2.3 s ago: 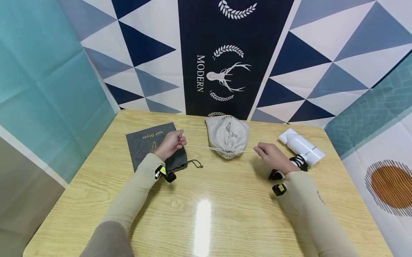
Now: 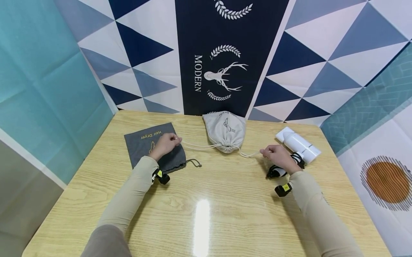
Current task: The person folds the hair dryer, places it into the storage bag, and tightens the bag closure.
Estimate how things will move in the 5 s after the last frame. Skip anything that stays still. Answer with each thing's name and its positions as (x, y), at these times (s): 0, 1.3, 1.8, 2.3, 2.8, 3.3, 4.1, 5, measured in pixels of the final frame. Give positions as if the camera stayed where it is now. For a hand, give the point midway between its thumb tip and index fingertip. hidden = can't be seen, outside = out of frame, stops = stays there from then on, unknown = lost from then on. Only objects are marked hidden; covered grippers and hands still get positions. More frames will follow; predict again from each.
white hair dryer with black cord: (298, 149) (298, 149) (296, 147) (290, 146) (281, 149) (275, 153) (273, 154) (266, 145)
left hand: (187, 141) (234, 135) (261, 140) (275, 146) (277, 148) (279, 149) (274, 150) (266, 141)
right hand: (270, 153) (305, 153) (301, 163) (299, 160) (291, 160) (288, 162) (287, 174) (277, 166)

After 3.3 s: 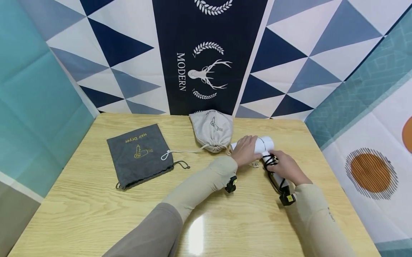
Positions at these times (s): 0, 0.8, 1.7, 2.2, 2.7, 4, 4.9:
white hair dryer with black cord: (262, 151) (260, 151) (253, 142) (234, 137) (214, 139) (200, 145) (197, 149)
left hand: (267, 145) (262, 147) (253, 138) (234, 134) (214, 136) (201, 144) (202, 140)
right hand: (275, 158) (275, 171) (265, 163) (249, 159) (230, 159) (218, 166) (218, 169)

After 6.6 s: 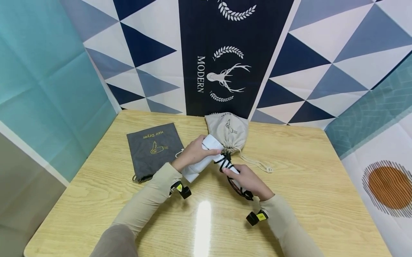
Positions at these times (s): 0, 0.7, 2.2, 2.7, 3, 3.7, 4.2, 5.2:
white hair dryer with black cord: (209, 153) (210, 155) (213, 158) (214, 158) (216, 160) (219, 160) (218, 161) (214, 160)
right hand: (232, 173) (233, 171) (234, 164) (234, 164) (235, 164) (236, 159) (235, 161) (232, 159)

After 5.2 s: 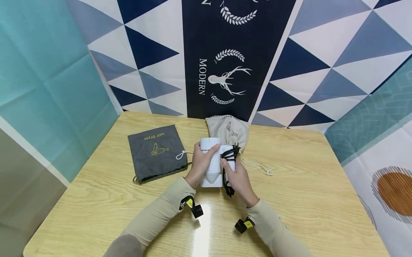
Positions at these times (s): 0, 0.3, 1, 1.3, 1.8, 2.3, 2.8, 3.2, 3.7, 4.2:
left hand: (218, 142) (217, 140) (215, 138) (216, 139) (217, 141) (209, 146) (195, 156) (183, 164) (177, 170) (175, 169)
right hand: (232, 161) (232, 159) (232, 158) (233, 158) (236, 157) (238, 158) stops

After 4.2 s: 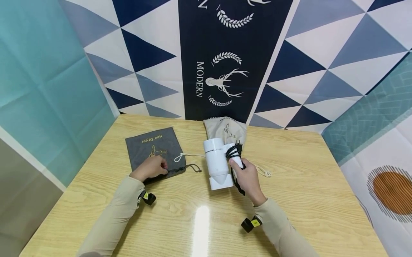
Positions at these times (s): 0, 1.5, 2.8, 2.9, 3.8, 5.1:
white hair dryer with black cord: (219, 163) (211, 167) (203, 176) (203, 177) (203, 178) (199, 178)
dark gray drawstring bag: (154, 153) (162, 152) (172, 154) (174, 154) (179, 153) (186, 149)
left hand: (174, 172) (189, 151) (201, 146) (203, 147) (212, 149) (205, 163)
right hand: (238, 162) (230, 166) (220, 173) (220, 173) (218, 173) (217, 167)

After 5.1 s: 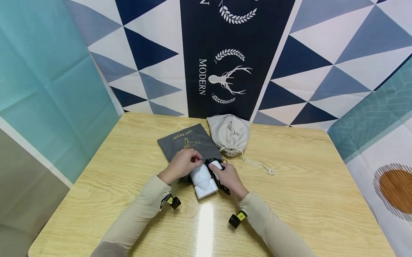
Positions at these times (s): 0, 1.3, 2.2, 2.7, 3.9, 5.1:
dark gray drawstring bag: (189, 148) (188, 146) (185, 156) (183, 158) (181, 158) (185, 156)
left hand: (208, 162) (206, 158) (213, 167) (209, 166) (209, 170) (185, 168)
right hand: (220, 165) (223, 166) (207, 162) (209, 169) (217, 164) (225, 163)

